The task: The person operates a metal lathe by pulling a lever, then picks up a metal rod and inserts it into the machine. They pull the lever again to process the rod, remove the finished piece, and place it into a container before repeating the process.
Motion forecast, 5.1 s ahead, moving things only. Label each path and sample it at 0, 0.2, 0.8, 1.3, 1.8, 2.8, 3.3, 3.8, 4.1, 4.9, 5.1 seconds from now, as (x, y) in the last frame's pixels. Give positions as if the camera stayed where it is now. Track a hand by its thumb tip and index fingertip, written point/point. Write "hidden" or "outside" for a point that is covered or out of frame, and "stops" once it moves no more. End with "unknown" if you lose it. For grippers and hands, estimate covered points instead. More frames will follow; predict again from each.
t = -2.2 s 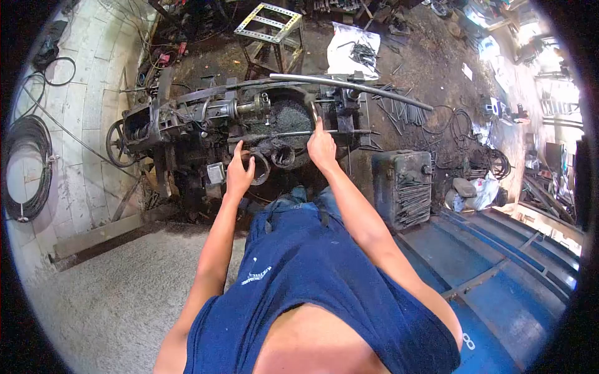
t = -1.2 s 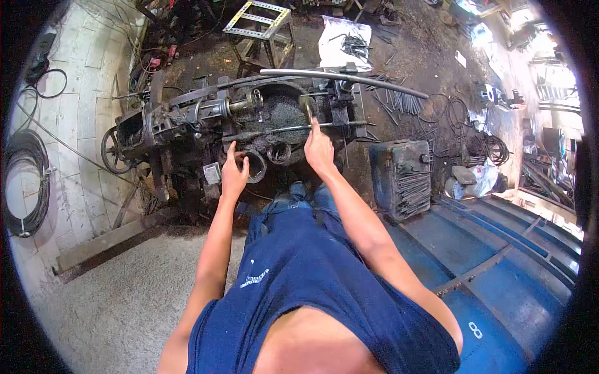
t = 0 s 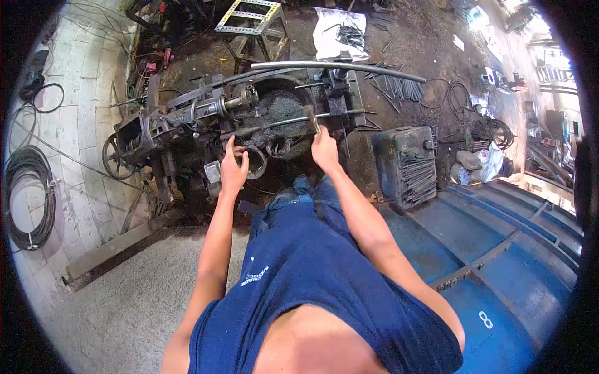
small brush with red handle: (314, 122) (343, 134) (350, 122) (349, 127) stops
short thin metal rod: (345, 142) (345, 141) (343, 137) (342, 134) (340, 140) (291, 148) (271, 122) (281, 124) (273, 129) (193, 148) (164, 155)
left hand: (245, 152)/(232, 136) (244, 156)/(232, 139) (248, 160)/(237, 141) (248, 166)/(237, 148) (254, 163)/(242, 145) (235, 159)/(212, 149) (250, 157)/(225, 148) (254, 156)/(230, 146) (242, 159)/(218, 151) (163, 159)/(148, 153) (139, 159)/(127, 152)
right hand: (318, 136)/(321, 129) (351, 151)/(347, 154) (349, 124)/(353, 128) (342, 147)/(351, 146) (343, 154)/(343, 149) (294, 144)/(295, 146) (292, 138)/(291, 140) (301, 140)/(301, 144) (291, 142)/(291, 147) (194, 153)/(195, 158) (162, 157)/(164, 160)

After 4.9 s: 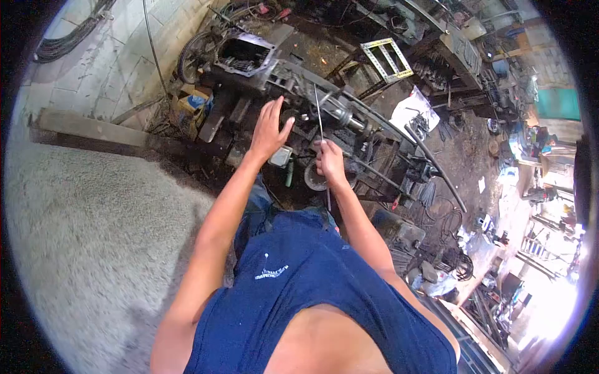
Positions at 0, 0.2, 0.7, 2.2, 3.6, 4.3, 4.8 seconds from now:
short thin metal rod: (322, 136) (290, 114) (248, 113) (218, 92) (382, 194) (386, 202) (389, 206)
left hand: (293, 119)/(280, 98) (264, 92)/(255, 72) (203, 38)/(191, 32) (195, 38)/(187, 45) (381, 169)/(385, 150) (331, 179)/(329, 171) (285, 175)/(285, 176)
right hand: (321, 141)/(314, 145) (288, 114)/(282, 116) (248, 91)/(257, 84) (223, 72)/(222, 69) (382, 215)/(381, 213) (396, 196)/(398, 195) (404, 203)/(406, 202)

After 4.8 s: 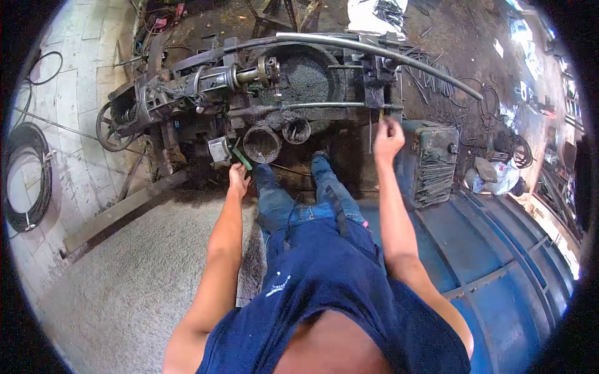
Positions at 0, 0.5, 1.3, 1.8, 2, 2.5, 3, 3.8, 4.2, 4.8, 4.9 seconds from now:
sliding vise with long steel T-handle: (382, 56) (380, 55) (373, 59) (370, 59) (360, 59) (340, 60) (331, 62) (329, 61) (332, 59) (333, 61) (329, 64)
left hand: (238, 163)/(243, 161) (229, 153)/(219, 153) (234, 47)/(235, 40) (234, 47)/(235, 40) (230, 48)/(230, 40) (227, 50)/(232, 41) (231, 49)/(235, 43) (230, 50)/(233, 46) (236, 56)/(237, 44) (232, 50)/(232, 42) (229, 49)/(229, 43)
right hand: (383, 122)/(385, 119) (389, 46)/(385, 43) (371, 43)/(362, 45) (368, 44)/(358, 45) (354, 44)/(345, 45) (336, 43)/(328, 44) (328, 43)/(319, 43) (329, 39)/(319, 43) (331, 38)/(324, 43) (332, 37)/(324, 44) (327, 40)/(319, 43)

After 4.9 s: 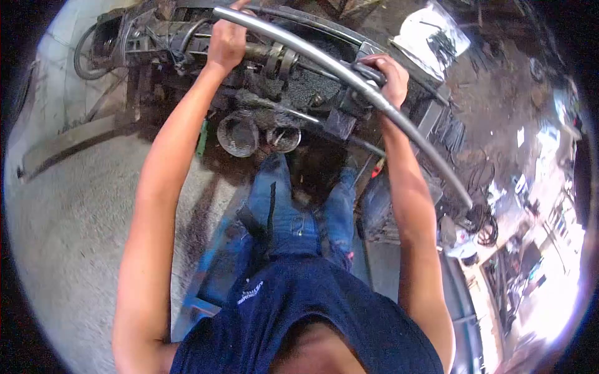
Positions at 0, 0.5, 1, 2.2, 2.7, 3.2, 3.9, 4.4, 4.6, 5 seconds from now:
sliding vise with long steel T-handle: (361, 92) (366, 107) (366, 103) (367, 89) (372, 99) (370, 95) (369, 100) (364, 98) (365, 97) (369, 89)
left hand: (245, 12)/(250, 3) (236, 11)/(243, 1) (237, 8)/outside (233, 8)/outside (237, 1)/outside (234, 7)/outside outside outside outside (233, 4)/outside
right hand: (378, 64)/(365, 61) (376, 62)/(370, 64) (375, 63)/(369, 62) (387, 53)/(371, 62) (379, 50)/(367, 49) (386, 66)/(368, 51) (377, 67)/(365, 57) (375, 68)/(366, 57) (376, 66)/(367, 57) (377, 59)/(362, 55)

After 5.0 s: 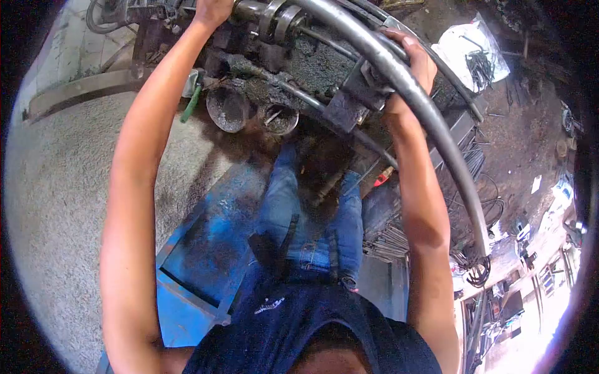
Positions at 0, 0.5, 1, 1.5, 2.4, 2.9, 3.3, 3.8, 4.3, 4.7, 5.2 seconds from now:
green switch lever: (191, 106) (191, 106) (191, 106) (191, 106) (191, 106) (191, 106) (190, 101) (199, 96) stops
sliding vise with long steel T-handle: (386, 75) (381, 71) (383, 79) (380, 85) (376, 82) (384, 61) (366, 62) (390, 58) (396, 64) (392, 66) (383, 62)
left hand: outside outside outside outside outside outside (168, 114)/(161, 102) (183, 115)/(184, 105) (192, 111)/(192, 102) (190, 113)/(190, 104) (188, 115)/(188, 103)
right hand: (404, 40)/(385, 32) (396, 40)/(385, 32) (399, 45)/(385, 32) (395, 48)/(383, 33) (399, 42)/(385, 32) (408, 141)/(430, 138) (402, 69)/(448, 58) (379, 19)/(421, 56) (390, 32)/(423, 67) (382, 21)/(414, 57) (373, 22)/(418, 59)

